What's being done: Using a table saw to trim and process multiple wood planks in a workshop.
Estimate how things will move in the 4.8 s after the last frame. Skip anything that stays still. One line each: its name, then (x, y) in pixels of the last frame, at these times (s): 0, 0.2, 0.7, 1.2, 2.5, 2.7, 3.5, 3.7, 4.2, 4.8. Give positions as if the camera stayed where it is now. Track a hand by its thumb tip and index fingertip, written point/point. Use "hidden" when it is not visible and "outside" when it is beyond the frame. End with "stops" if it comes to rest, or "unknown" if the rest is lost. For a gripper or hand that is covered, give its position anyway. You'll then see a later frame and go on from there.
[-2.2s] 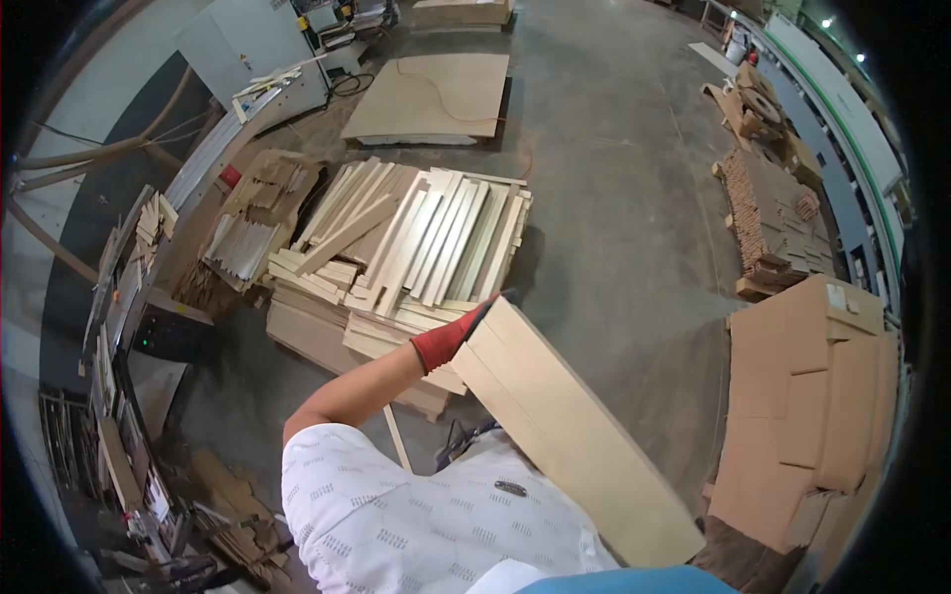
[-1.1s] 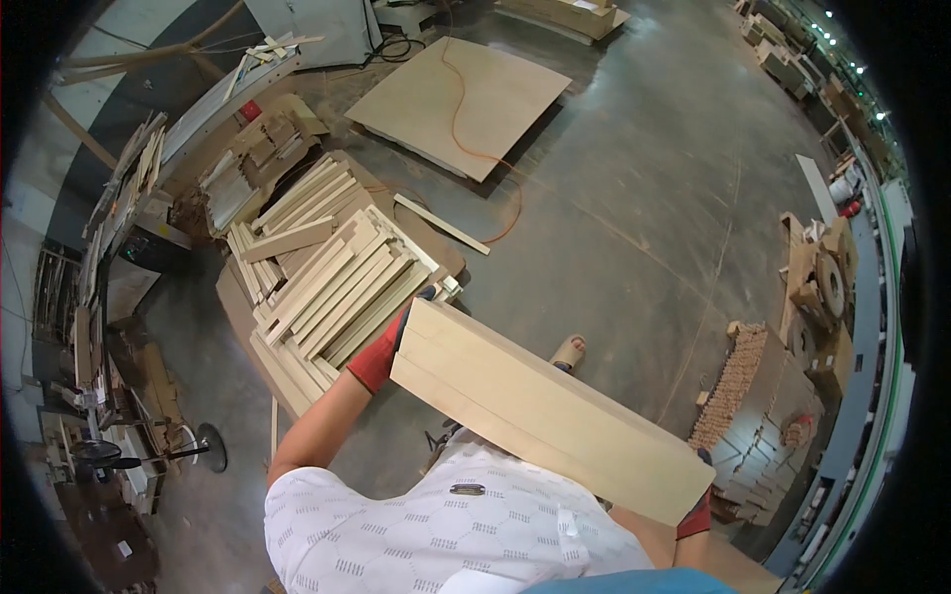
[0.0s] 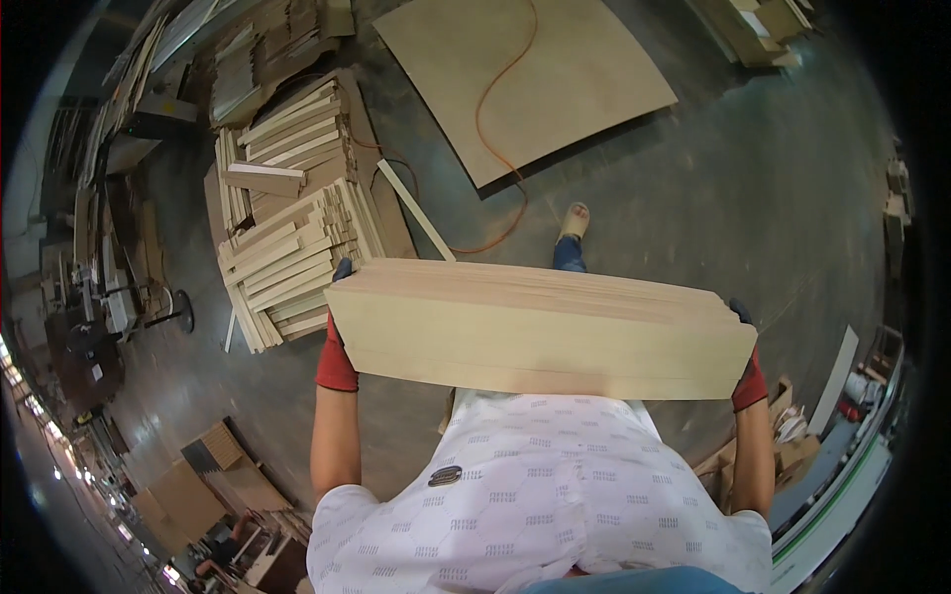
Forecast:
stack of pale wooden boards: (542, 330) (589, 259) (648, 169) (667, 129) outside outside outside outside outside outside
left hand: (341, 271)/(373, 267) (367, 238)/(409, 235) (401, 197)/(445, 190) (392, 159)/(429, 156) outside outside outside outside outside outside
right hand: (741, 323)/(731, 305) (756, 236)/(740, 225) (764, 144)/(747, 141) (758, 117)/(739, 115) outside outside outside outside outside (638, 6)/(631, 9)

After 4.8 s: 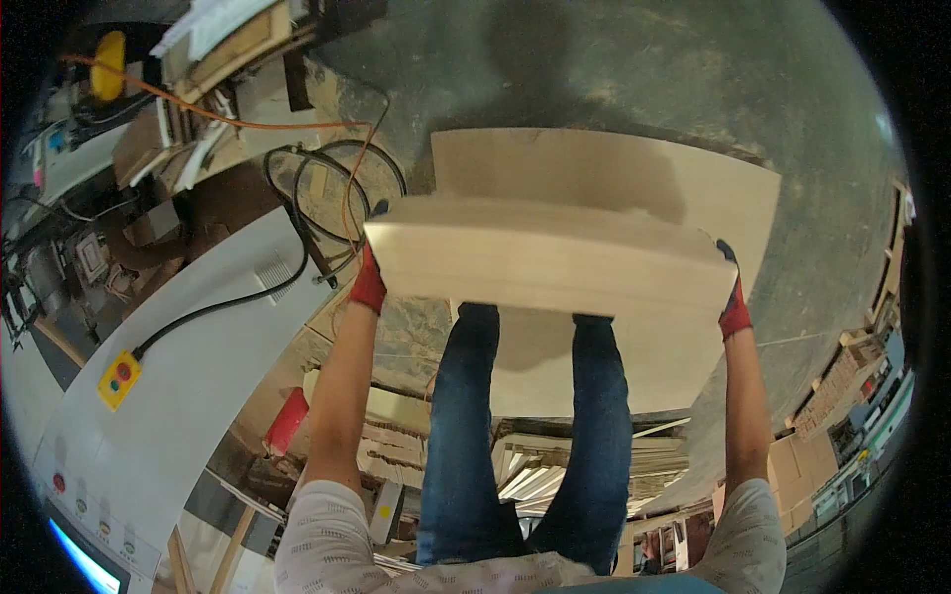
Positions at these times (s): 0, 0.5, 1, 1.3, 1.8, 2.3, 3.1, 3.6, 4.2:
stack of pale wooden boards: (550, 255) (535, 173) (542, 169) (541, 168) (549, 173) (528, 160) (536, 176) (549, 174) (548, 174)
left hand: (374, 222)/(400, 223) (401, 144)/(420, 149) (401, 151)/(418, 157) (392, 158)/(411, 162) (400, 163)/(419, 165) (376, 160)/(381, 156) (486, 209)/(501, 158) (388, 158)/(410, 156) (393, 146)/(412, 155)
right hand: (733, 252)/(716, 246) (671, 168)/(665, 160) (670, 161)/(662, 154) (666, 155)/(658, 150) (672, 159)/(662, 156) (631, 157)/(642, 129) (603, 163)/(611, 141) (687, 145)/(675, 148) (667, 157)/(653, 155)

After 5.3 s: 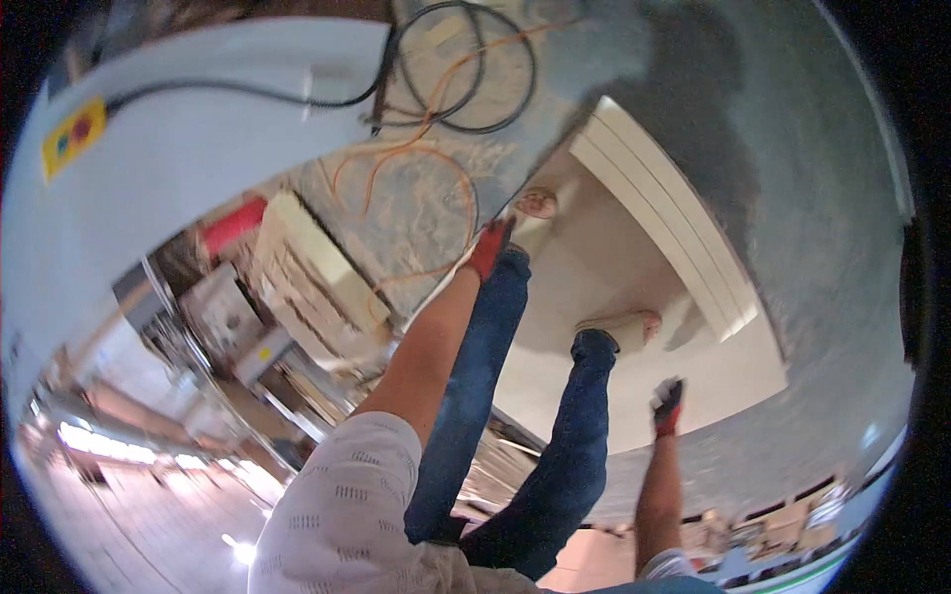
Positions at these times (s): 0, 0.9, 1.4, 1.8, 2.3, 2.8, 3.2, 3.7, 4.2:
left hand: (507, 220)/(511, 218) (571, 536)/(585, 534) (578, 529)/(592, 523) (566, 529)/(576, 518) (568, 563)/(583, 558) (560, 581)/(557, 588) outside outside (518, 593)/outside
right hand: (689, 388)/(673, 384) (690, 401)/(699, 381) (453, 453)/(465, 427) (500, 436)/(504, 420) (425, 472)/(427, 465) (485, 491)/(483, 481) (565, 499)/(561, 493) (515, 538)/(516, 534) (532, 514)/(534, 509)

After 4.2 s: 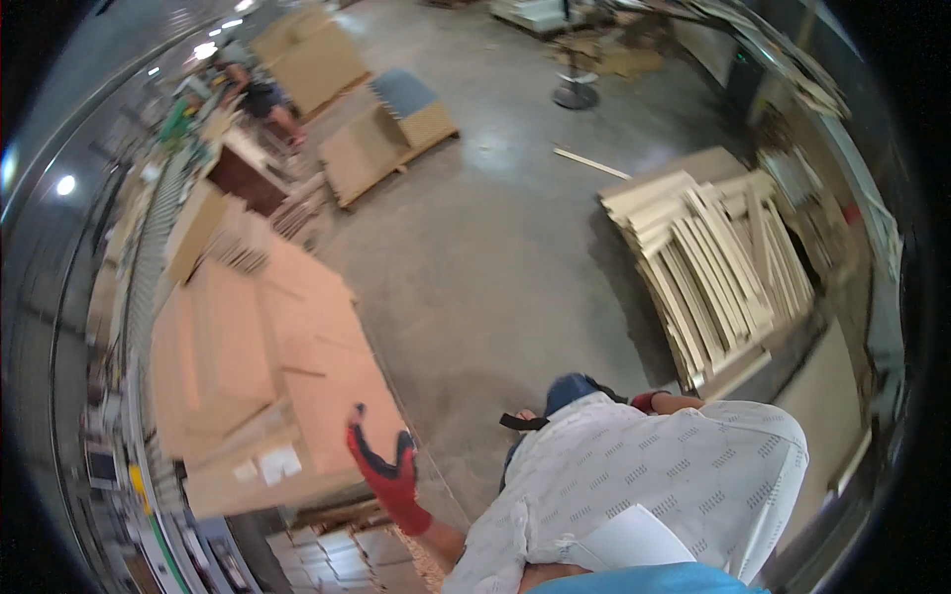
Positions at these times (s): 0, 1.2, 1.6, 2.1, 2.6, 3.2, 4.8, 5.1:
single thin wooden strip: (591, 162) (591, 162) (591, 162) (591, 162) (591, 162) (591, 162) (611, 190) hidden
right hand: (629, 416)/(630, 417) (606, 245)/(602, 253) (551, 217)/(548, 228) (638, 145)/(638, 155) (618, 163)/(613, 178) (599, 152)/(592, 160) (617, 205)/(617, 199) (588, 148)/(587, 152)

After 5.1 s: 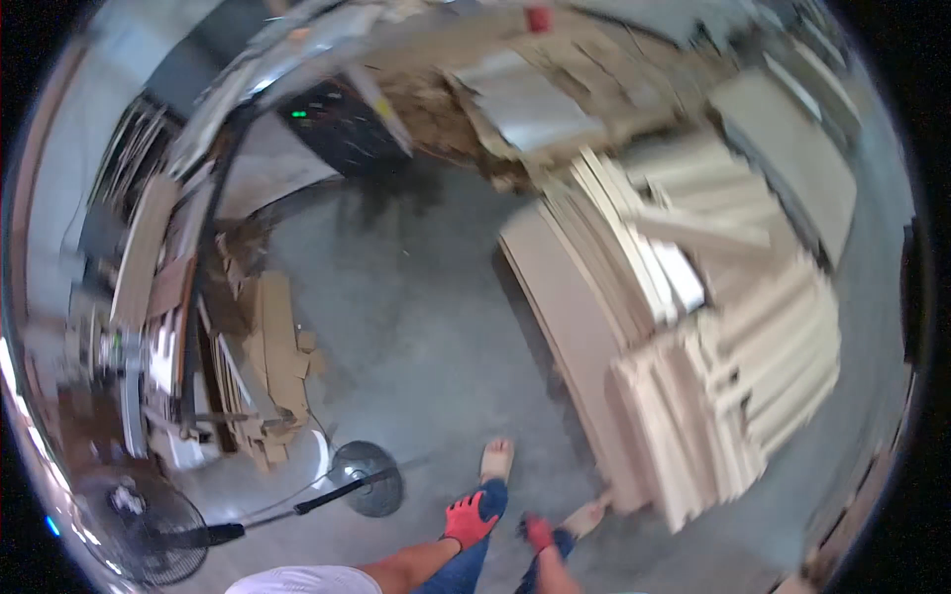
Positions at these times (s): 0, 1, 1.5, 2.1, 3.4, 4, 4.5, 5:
bundle of narrow wooden strips: outside outside outside outside outside outside (324, 51) (318, 46)
left hand: (495, 516)/(477, 492) (272, 266)/(287, 247) unknown
right hand: (524, 522)/(524, 518) (526, 298)/(536, 305) (454, 139)/(458, 141) (350, 44)/(365, 33) outside outside (327, 58)/(343, 52) (318, 48)/(332, 46)

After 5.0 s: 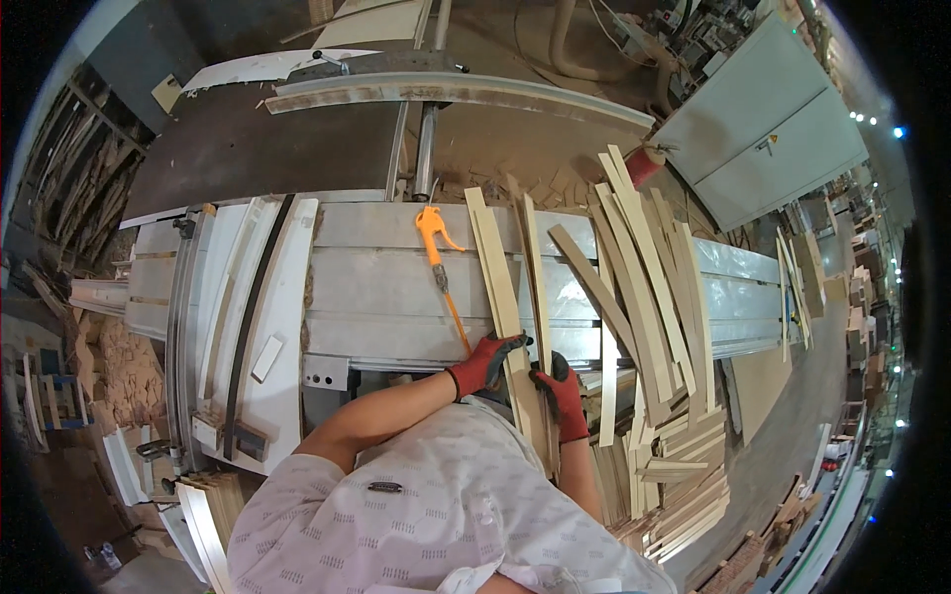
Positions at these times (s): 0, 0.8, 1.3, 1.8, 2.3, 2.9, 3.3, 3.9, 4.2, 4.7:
bundle of narrow wooden strips: (508, 319) (509, 326) (501, 312) (508, 328) (503, 327) (502, 328) (511, 319) (506, 317) (507, 317) (518, 238)
left hand: (519, 336)/(525, 337) (500, 311)/(528, 323) (508, 319)/(520, 335) (515, 325)/(526, 332) (511, 323)/(521, 330) (503, 317)/(521, 329) (512, 318)/(522, 327) (500, 310)/(520, 323) (500, 309)/(522, 324) (547, 303)/(555, 299)
right hand: (535, 374)/(540, 356) (553, 406)/(562, 386) (537, 398)/(553, 368) (605, 352)/(626, 333) (630, 370)/(645, 346) (654, 367)/(661, 356) (545, 394)/(551, 375) (538, 390)/(544, 370) (542, 389)/(548, 370) (530, 385)/(556, 347)

